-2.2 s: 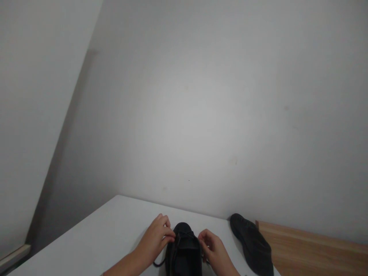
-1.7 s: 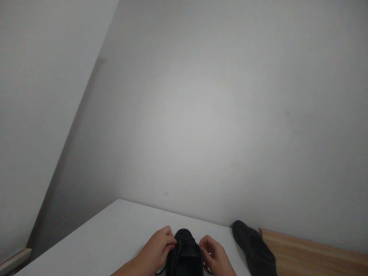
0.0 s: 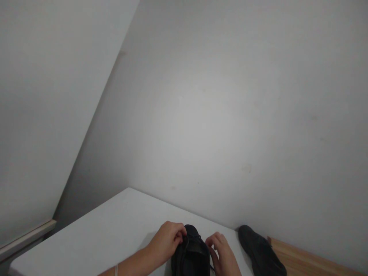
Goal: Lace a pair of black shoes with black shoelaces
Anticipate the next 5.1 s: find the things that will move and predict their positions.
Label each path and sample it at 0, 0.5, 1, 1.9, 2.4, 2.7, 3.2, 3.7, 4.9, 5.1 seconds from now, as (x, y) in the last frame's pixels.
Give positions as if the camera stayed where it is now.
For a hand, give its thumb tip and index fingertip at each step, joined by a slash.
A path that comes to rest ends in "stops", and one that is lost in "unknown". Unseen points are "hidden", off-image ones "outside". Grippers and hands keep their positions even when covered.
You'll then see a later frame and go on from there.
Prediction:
black shoelace: (190, 239) (192, 239) (197, 240) (195, 234) (193, 239) (193, 239) (192, 243) (190, 239) (198, 232) (196, 239)
left hand: (179, 241)/(187, 240) (183, 237)/(191, 239) (186, 244)/(189, 246) (172, 168)/(170, 171) (193, 237)/(182, 249) (189, 235)/(181, 243) (188, 241)/(181, 248) (185, 228)/(178, 234) (181, 192)/(184, 191) (170, 200)/(171, 202)
right hand: (210, 246)/(205, 250) (203, 245)/(204, 251) (207, 244)/(197, 244) (259, 193)/(260, 196) (203, 239)/(209, 249) (207, 241)/(214, 250) (212, 260)/(218, 261) (209, 248)/(213, 254) (241, 213)/(236, 210) (240, 231)/(236, 225)

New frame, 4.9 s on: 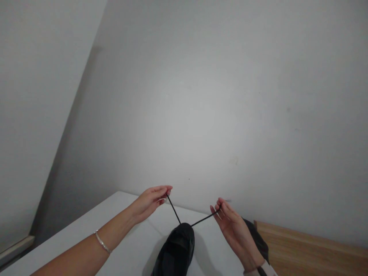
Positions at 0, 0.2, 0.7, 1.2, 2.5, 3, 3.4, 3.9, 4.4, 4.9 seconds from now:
black shoelace: (185, 226) (184, 233) (182, 237) (182, 234) (183, 236) (184, 236) (186, 239) (188, 232) (183, 235) (185, 238)
left hand: (168, 190)/(172, 189) (158, 200)/(160, 201) (171, 239)/(173, 241) (139, 205)/(139, 200) (171, 240)/(176, 239) (169, 240)/(176, 241) (177, 243)/(183, 243) (184, 227)/(187, 230) (179, 213)/(176, 217) (180, 238)/(175, 244)
right hand: (224, 204)/(220, 201) (225, 220)/(222, 215) (192, 251)/(188, 246) (214, 234)/(215, 225) (198, 242)/(199, 249) (196, 242)/(196, 248) (193, 245)/(188, 242) (191, 229)/(186, 232) (207, 207)/(208, 213) (194, 241)/(199, 250)

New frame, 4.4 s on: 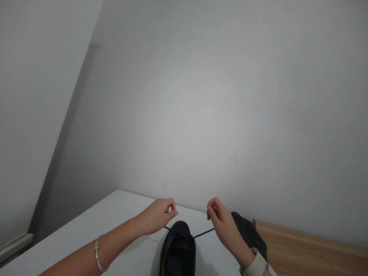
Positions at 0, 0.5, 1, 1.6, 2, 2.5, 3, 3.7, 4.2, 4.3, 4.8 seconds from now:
black shoelace: (182, 234) (184, 236) (184, 237) (180, 233) (189, 228) (186, 236) (184, 234) (181, 237) stops
left hand: (178, 212)/(175, 215) (179, 236)/(174, 242) (176, 234)/(170, 237) (190, 221)/(189, 235) (184, 260)/(183, 245) (174, 233)/(183, 232) (162, 235)/(169, 224) (167, 228)/(166, 230) (170, 240)/(170, 244) (169, 241)/(170, 245) (174, 240)/(174, 245)
right hand: (207, 206)/(208, 212) (194, 239)/(198, 248) (202, 250)/(210, 251) (184, 233)/(184, 249) (201, 213)/(198, 210) (208, 229)/(205, 228) (200, 246)/(198, 252) (196, 244)/(193, 249) (195, 245)/(193, 250) (196, 244)/(194, 249) (195, 249)/(191, 247)

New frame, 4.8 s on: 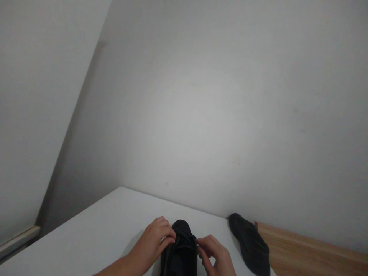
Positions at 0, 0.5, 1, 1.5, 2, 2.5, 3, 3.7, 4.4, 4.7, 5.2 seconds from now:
black leather shoe: (180, 251) (183, 254) (182, 253) (181, 252) (181, 254) (182, 254) (180, 257) (184, 257) (180, 257) stops
black shoelace: (185, 238) (189, 239) (193, 238) (190, 229) (189, 230) (186, 229) (190, 236) (191, 234) (194, 233) (194, 239) (194, 238)
left hand: (177, 239)/(176, 244) (178, 242)/(182, 248) (175, 249)/(180, 249) (192, 222)/(193, 222) (193, 233)/(194, 242) (195, 232)/(190, 246) (189, 247)/(194, 246) (184, 238)/(189, 247) (193, 234)/(191, 234) (195, 239)/(195, 245) (194, 238)/(194, 240)
right hand: (198, 248)/(193, 247) (198, 251)/(190, 251) (199, 222)/(196, 228) (193, 221)/(190, 220) (192, 224)/(191, 223) (188, 225)/(185, 226) (197, 224)/(191, 226) (193, 229)/(193, 235) (198, 232)/(198, 236) (193, 230)/(192, 234) (198, 238)/(195, 242)

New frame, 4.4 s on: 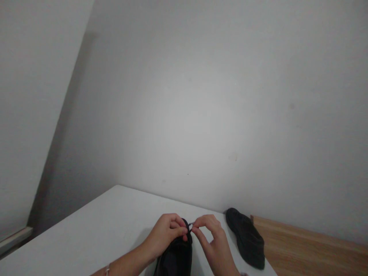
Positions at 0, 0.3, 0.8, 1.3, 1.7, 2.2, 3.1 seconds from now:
black leather shoe: (176, 251) (175, 252) (176, 252) (178, 255) (182, 256) (180, 252) (179, 245)
black shoelace: (189, 228) (189, 234) (189, 233) (189, 240) (190, 234) (185, 233) (184, 230)
left hand: (188, 230)/(187, 229) (190, 234)/(190, 240) (189, 234)/(189, 235) (180, 240)/(186, 237) (180, 236)/(188, 242) (178, 237)/(184, 239) (171, 216)/(170, 218)
right hand: (193, 227)/(194, 231) (188, 226)/(187, 229) (193, 233)/(190, 237) (193, 232)/(188, 235) (185, 227)/(183, 234) (189, 232)/(186, 233) unknown

